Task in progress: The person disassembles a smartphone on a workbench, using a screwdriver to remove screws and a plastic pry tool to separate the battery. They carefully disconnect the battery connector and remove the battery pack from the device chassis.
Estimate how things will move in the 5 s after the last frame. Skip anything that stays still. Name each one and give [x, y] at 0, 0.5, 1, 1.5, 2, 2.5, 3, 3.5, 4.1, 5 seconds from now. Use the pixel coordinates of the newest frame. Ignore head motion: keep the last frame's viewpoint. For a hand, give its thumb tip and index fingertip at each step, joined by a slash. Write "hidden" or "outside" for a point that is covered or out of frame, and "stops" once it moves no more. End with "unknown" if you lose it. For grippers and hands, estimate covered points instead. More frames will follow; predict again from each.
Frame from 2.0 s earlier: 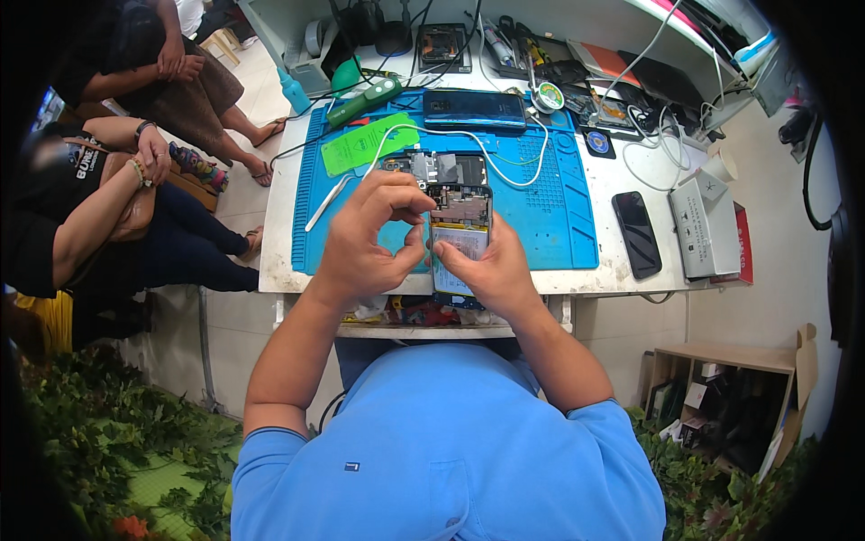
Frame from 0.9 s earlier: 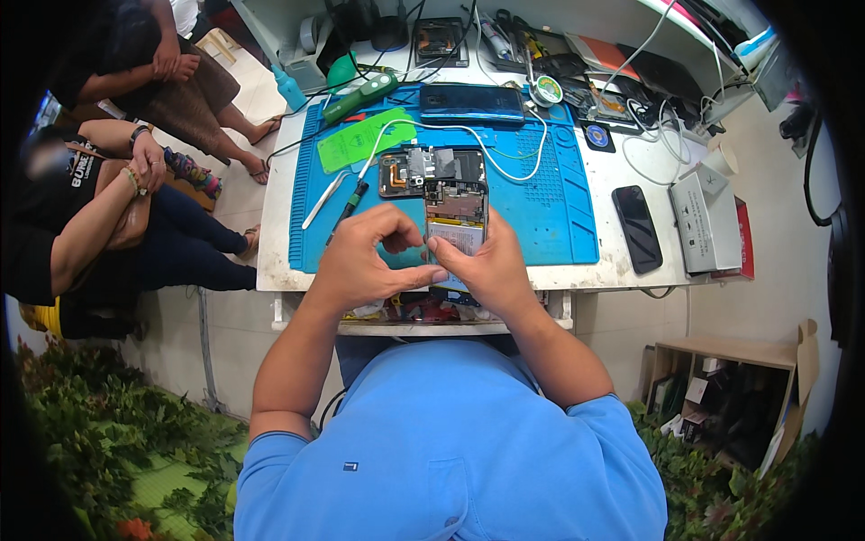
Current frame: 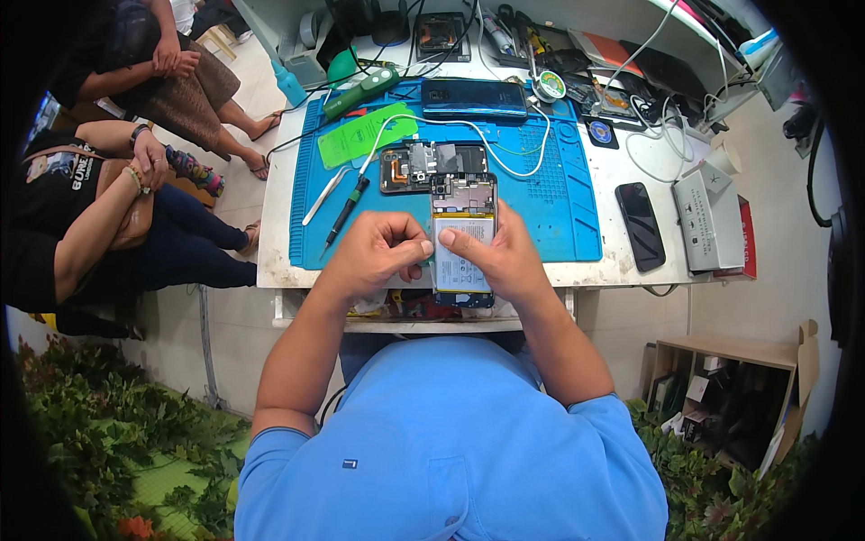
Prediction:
opened smartphone chassis: [464, 241] [467, 240] [474, 235] [483, 254] [482, 253] [487, 246] [464, 244] [468, 239] [464, 236] [462, 338]
silver phone battery with yellow edges: [464, 256] [463, 256] [467, 251] [475, 268] [474, 265] [479, 258] [462, 256] [470, 249] [465, 246] [457, 354]
left hand: [431, 247]/[423, 254] [430, 249]/[422, 252] [437, 255]/[425, 249] [433, 263]/[431, 264] [431, 260]/[424, 251] [438, 264]/[415, 249] [441, 256]/[420, 256] [447, 251]/[433, 264] [447, 245]/[425, 241] [436, 359]/[422, 363]
right hand: [442, 236]/[446, 204] [438, 240]/[442, 215] [458, 215]/[452, 207] [511, 225]/[442, 194] [507, 218]/[448, 193] [507, 203]/[450, 190] [449, 189]/[422, 217] [486, 158]/[427, 222] [483, 156]/[431, 208] [483, 336]/[423, 317]

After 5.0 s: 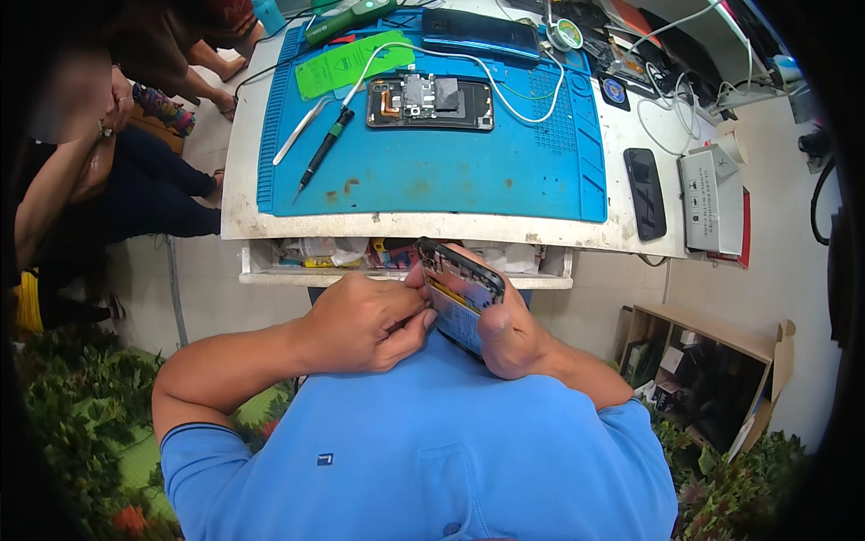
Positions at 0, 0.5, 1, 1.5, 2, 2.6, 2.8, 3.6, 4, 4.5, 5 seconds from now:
opened smartphone chassis: [461, 300] [450, 305] [486, 178] stops
silver phone battery with yellow edges: [456, 319] [452, 323] [483, 190] [479, 185] [487, 182] [485, 183] [485, 183] [488, 182] [489, 182] [481, 184] [482, 184]
light blue squeeze bottle: [268, 14] [268, 14] [267, 13] [338, 139] [388, 238] [389, 239] [388, 237] [395, 227] [384, 235] [401, 215] [414, 198]
left hand: [429, 322]/[412, 326] [419, 334]/[402, 339] [282, 14]/[254, 14] [338, 168]/[322, 133] [394, 256]/[379, 223] [395, 257]/[379, 227] [395, 257]/[377, 230] [390, 250]/[368, 229] [387, 262]/[365, 231] [408, 241]/[386, 212] [418, 221]/[391, 198]
right hand: [496, 306]/[415, 274] [492, 294]/[404, 273] [559, 117]/[451, 127] [565, 141]/[462, 120] [581, 156]/[487, 117] stops

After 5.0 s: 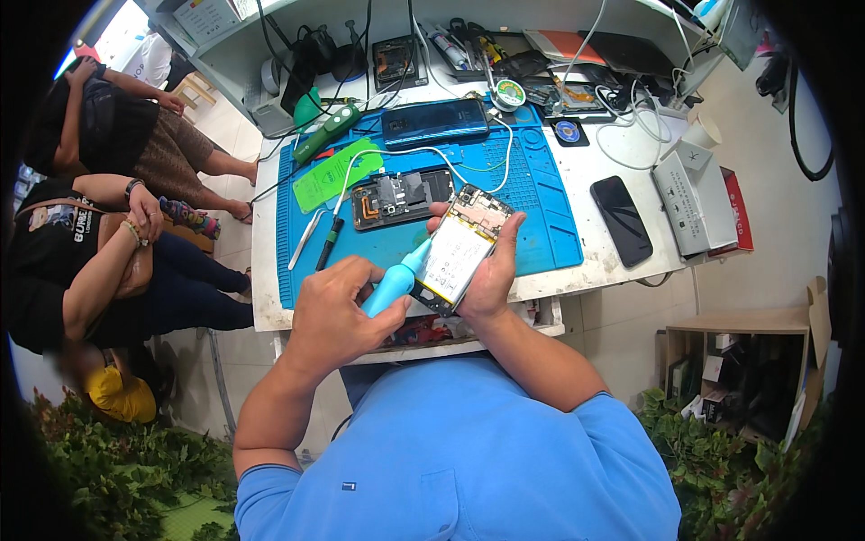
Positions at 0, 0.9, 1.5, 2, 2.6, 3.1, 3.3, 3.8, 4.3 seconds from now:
opened smartphone chassis: [461, 250] [464, 248] [454, 246] [447, 251] [438, 259] stops
silver phone battery with yellow edges: [454, 260] [462, 257] [452, 254] [444, 260] [438, 271] stops
light blue squeeze bottle: [392, 285] [289, 180] [259, 134] stops
left hand: [402, 303]/[378, 287] [297, 199]/[275, 162] [263, 132]/[236, 130] [424, 257]/[390, 256] [416, 270]/[393, 283] [416, 273]/[400, 297] [418, 273]/[406, 301] [417, 269]/[404, 299] [416, 270]/[395, 297]
right hand: [528, 214]/[442, 204] [528, 200]/[440, 203] [515, 195]/[427, 204] [506, 201]/[420, 211] [483, 199]/[404, 227] [473, 196]/[401, 236] stops

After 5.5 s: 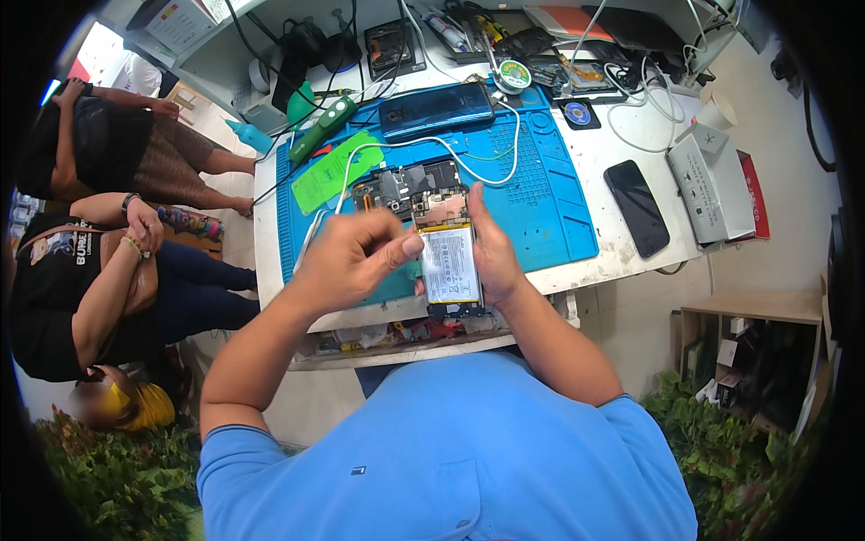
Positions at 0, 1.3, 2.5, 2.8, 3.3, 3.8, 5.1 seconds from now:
opened smartphone chassis: [447, 254] [441, 255] [425, 221] [430, 222] [432, 236] [428, 245] [423, 248]
silver phone battery with yellow edges: [449, 264] [442, 268] [432, 213] [432, 211] [432, 224] [422, 227] hidden
left hand: [413, 259]/[407, 249] [439, 221]/[431, 186] [386, 224]/[385, 206] [407, 238]/[390, 221] [416, 242]/[386, 242] [435, 240]/[419, 250] [411, 247]/[419, 278]
right hand: [481, 185]/[410, 218] [472, 188]/[408, 209] [497, 194]/[429, 199] [476, 184]/[427, 179] [458, 199]/[411, 203] [432, 215]/[402, 224] [378, 222]/[401, 260]

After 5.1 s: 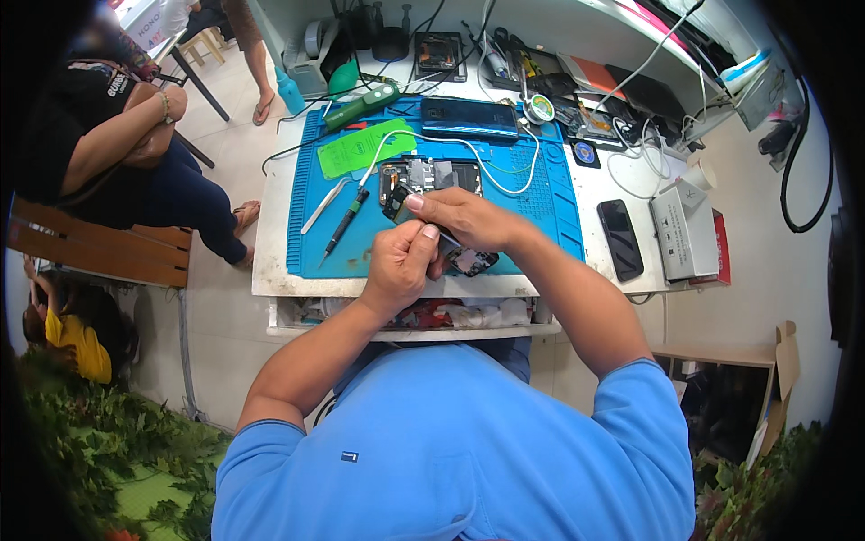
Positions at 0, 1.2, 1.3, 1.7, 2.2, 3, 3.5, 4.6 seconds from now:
opened smartphone chassis: [442, 231] [473, 212] [474, 215] [468, 212] [474, 226] [469, 226] [462, 234] [464, 247]
silver phone battery with yellow edges: hidden [430, 235] [430, 239] [421, 222] [425, 230] [424, 242] [413, 240] [423, 248]
left hand: [433, 227]/[430, 259] [409, 255]/[401, 290] [404, 256]/[403, 282] [425, 229]/[418, 208] [428, 225]/[426, 211] [442, 234]/[431, 225] [429, 228]/[419, 216] [437, 225]/[419, 230]
right hand: [409, 197]/[416, 240] [462, 158]/[437, 184] [465, 159]/[440, 187] [459, 167]/[431, 186] [476, 177]/[443, 198] [449, 224]/[444, 205] [438, 224]/[437, 204] [438, 215]/[442, 223]

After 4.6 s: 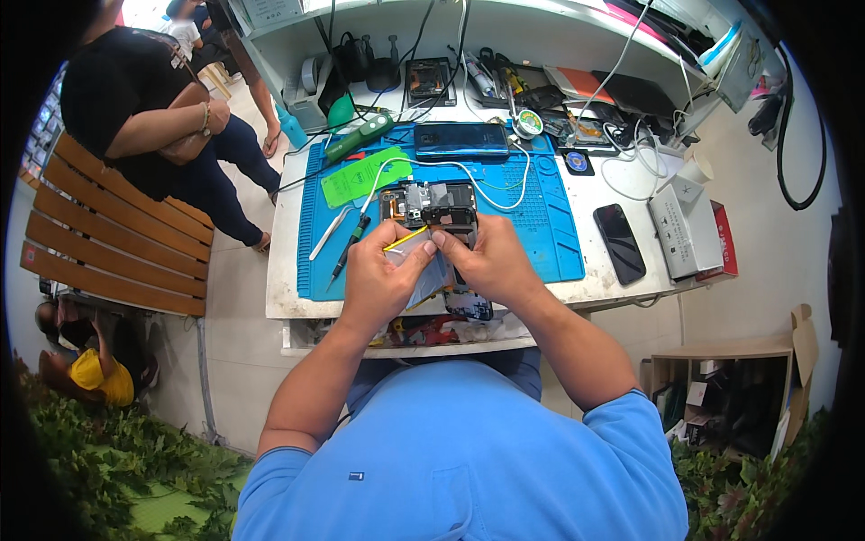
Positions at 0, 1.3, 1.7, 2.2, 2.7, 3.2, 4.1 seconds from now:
opened smartphone chassis: [461, 264] [471, 281] [467, 296] [460, 304] [464, 304] [462, 302] [499, 271]
silver phone battery with yellow edges: [422, 268] [410, 283] [407, 299] [398, 300] [411, 300] [421, 289] [347, 249]
left hand: [433, 245]/[417, 251] [421, 267]/[420, 253] [404, 284]/[408, 268] [403, 279]/[405, 267] [406, 282]/[406, 258] [427, 299]/[417, 235] [336, 244]/[345, 215]
right hand: [434, 235]/[440, 242] [448, 253]/[435, 241] [450, 265]/[430, 251] [445, 269]/[429, 263] [447, 272]/[430, 261] [443, 275]/[428, 265] [506, 232]/[489, 231]

